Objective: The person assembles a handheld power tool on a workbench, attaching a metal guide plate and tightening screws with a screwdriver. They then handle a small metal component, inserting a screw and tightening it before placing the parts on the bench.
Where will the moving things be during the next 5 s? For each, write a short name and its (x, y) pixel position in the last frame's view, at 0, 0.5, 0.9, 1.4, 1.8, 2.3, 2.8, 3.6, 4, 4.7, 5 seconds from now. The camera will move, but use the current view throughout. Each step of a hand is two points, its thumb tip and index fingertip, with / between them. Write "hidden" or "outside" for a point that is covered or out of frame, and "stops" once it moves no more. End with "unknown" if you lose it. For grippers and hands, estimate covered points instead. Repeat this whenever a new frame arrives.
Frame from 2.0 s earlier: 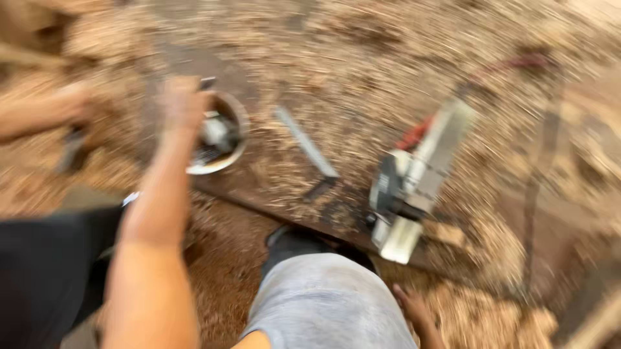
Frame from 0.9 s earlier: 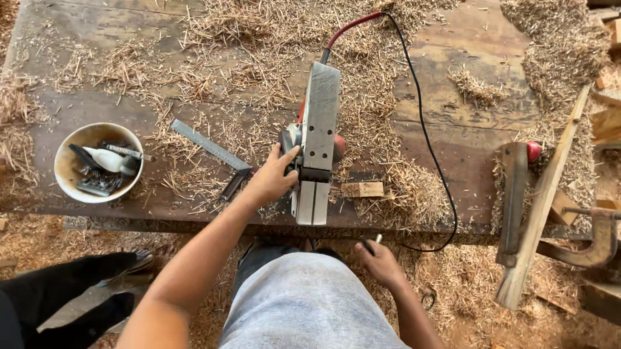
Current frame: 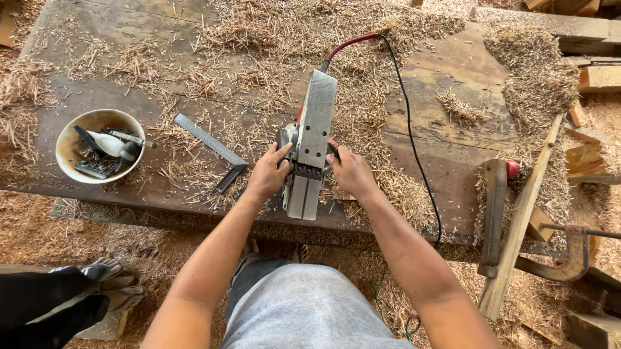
black T-handle socket wrench: (334, 152) (321, 151) (317, 143) (319, 147) (317, 150) (319, 153) (321, 163) (315, 149) (309, 147) (307, 147) (301, 150)
red and silver electric hand planer: (310, 145) (309, 146) (306, 140) (309, 141) (307, 141) (307, 144) (310, 140) (303, 138) (306, 138) (307, 135) (304, 125)
right hand: (330, 156)/(335, 159) (319, 155)/(324, 146) (316, 148)/(325, 147) (318, 149)/(326, 155) (317, 152)/(326, 158) (317, 154)/(327, 158) (314, 156)/(329, 158) (310, 156)/(315, 157) (307, 157)/(314, 156) (308, 146)/(317, 151) (301, 143)/(307, 147)

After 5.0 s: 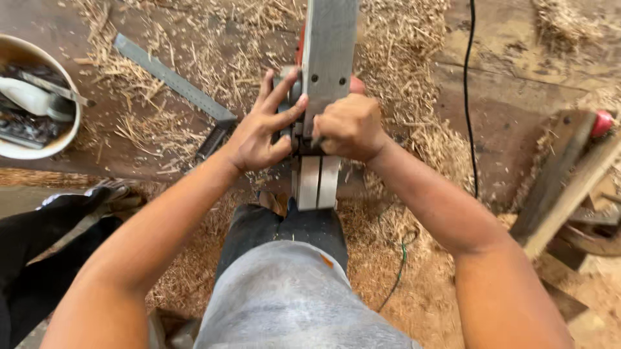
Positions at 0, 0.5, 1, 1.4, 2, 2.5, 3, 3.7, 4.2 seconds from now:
black T-handle socket wrench: (317, 142) (326, 138) (312, 123) (315, 116) (313, 128) (310, 150) (343, 152) (382, 155) (347, 120)
red and silver electric hand planer: (325, 93) (323, 97) (329, 99) (331, 96) (330, 99) (321, 87) (318, 90) (321, 106) (321, 110)
left hand: (289, 147)/(309, 105) (289, 147)/(309, 103) (299, 138)/(306, 101) (299, 135)/(311, 100) (293, 147)/(317, 107) (293, 146)/(310, 108) (283, 151)/(296, 106) (288, 145)/(287, 105) (288, 145)/(285, 104)
right hand: (318, 130)/(326, 138) (336, 144)/(328, 137) (317, 137)/(327, 131) (313, 123)/(327, 125) (317, 127)/(330, 138) (300, 131)/(323, 137) (343, 138)/(335, 141) (377, 164)/(376, 162) (342, 128)/(350, 128)

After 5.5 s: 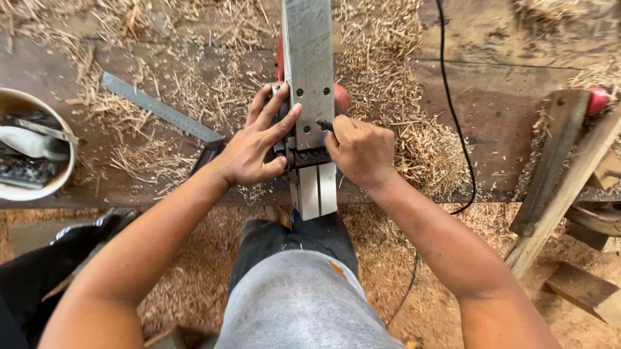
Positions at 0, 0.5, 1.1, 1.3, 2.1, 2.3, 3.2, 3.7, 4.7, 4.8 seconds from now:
black T-handle socket wrench: (327, 127) (325, 137) (332, 112) (326, 114) (322, 107) (322, 113) (314, 141) (308, 104) (301, 118) (301, 116)
red and silver electric hand planer: (310, 107) (312, 96) (311, 107) (311, 106) (315, 103) (316, 105) (309, 92) (315, 92) (313, 92) (313, 83)
left hand: (283, 161)/(298, 106) (285, 156)/(296, 102) (286, 147)/(285, 107) (286, 146)/(286, 110) (289, 141)/(294, 107) (293, 146)/(300, 102) (281, 148)/(295, 92) (285, 134)/(291, 101) (284, 136)/(296, 99) (283, 134)/(296, 96)
right hand: (330, 129)/(343, 137) (337, 147)/(332, 144) (326, 121)/(335, 110) (320, 126)/(332, 119) (317, 117)/(335, 115) (321, 118)/(336, 121) (327, 137)/(310, 128) (309, 122)/(318, 114) (302, 118)/(317, 124) (303, 114)/(316, 119)

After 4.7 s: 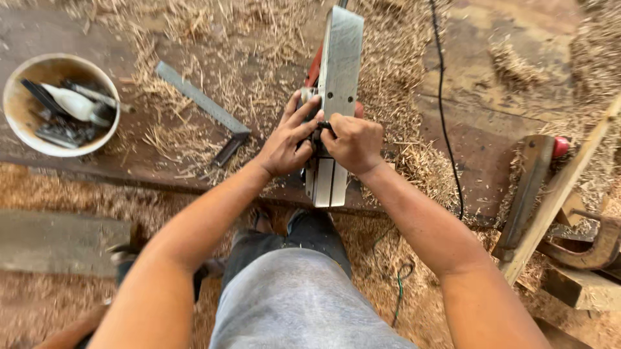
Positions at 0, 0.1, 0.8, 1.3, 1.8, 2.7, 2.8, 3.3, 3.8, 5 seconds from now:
black T-handle socket wrench: (325, 126) (326, 123) (344, 122) (357, 121) (343, 144) (333, 121) (333, 119) (395, 152) hidden (383, 152)
red and silver electric hand planer: (336, 109) (337, 101) (327, 93) (330, 106) (325, 104) (323, 100) (324, 99) (324, 100) (330, 109) (331, 102)
left hand: (306, 142)/(321, 112) (305, 140)/(321, 109) (298, 142)/(312, 118) (296, 142)/(312, 110) (301, 139)/(311, 106) (301, 136)/(312, 104) (301, 136)/(312, 104) (295, 136)/(309, 110) (316, 146)/(312, 145) (320, 143)/(313, 137)
right hand: (326, 126)/(338, 132) (327, 123)/(338, 128) (335, 141)/(329, 138) (349, 135)/(350, 137) (346, 150)/(341, 145) (325, 135)/(326, 138) (321, 134)/(323, 135) (387, 165)/(386, 152) (358, 150)/(359, 143) (329, 145)/(333, 140)

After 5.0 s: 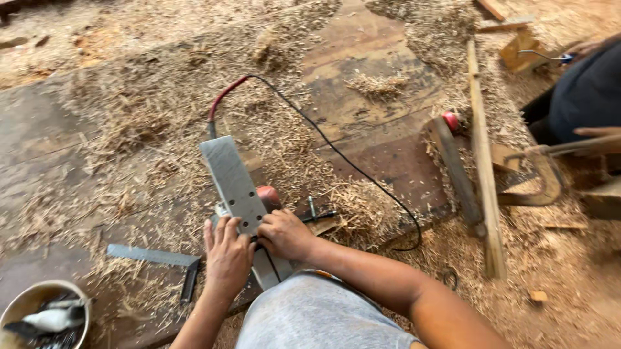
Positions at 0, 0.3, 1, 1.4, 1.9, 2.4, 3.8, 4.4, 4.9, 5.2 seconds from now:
right hand: (260, 241)/(262, 235) (258, 242)/(259, 236) (263, 241)/(260, 236) (263, 244)/(260, 239) (262, 245)/(259, 237) (267, 241)/(268, 235) (273, 239)/(269, 236) (270, 242)/(266, 237) (261, 245)/(256, 240) (259, 247)/(254, 240)

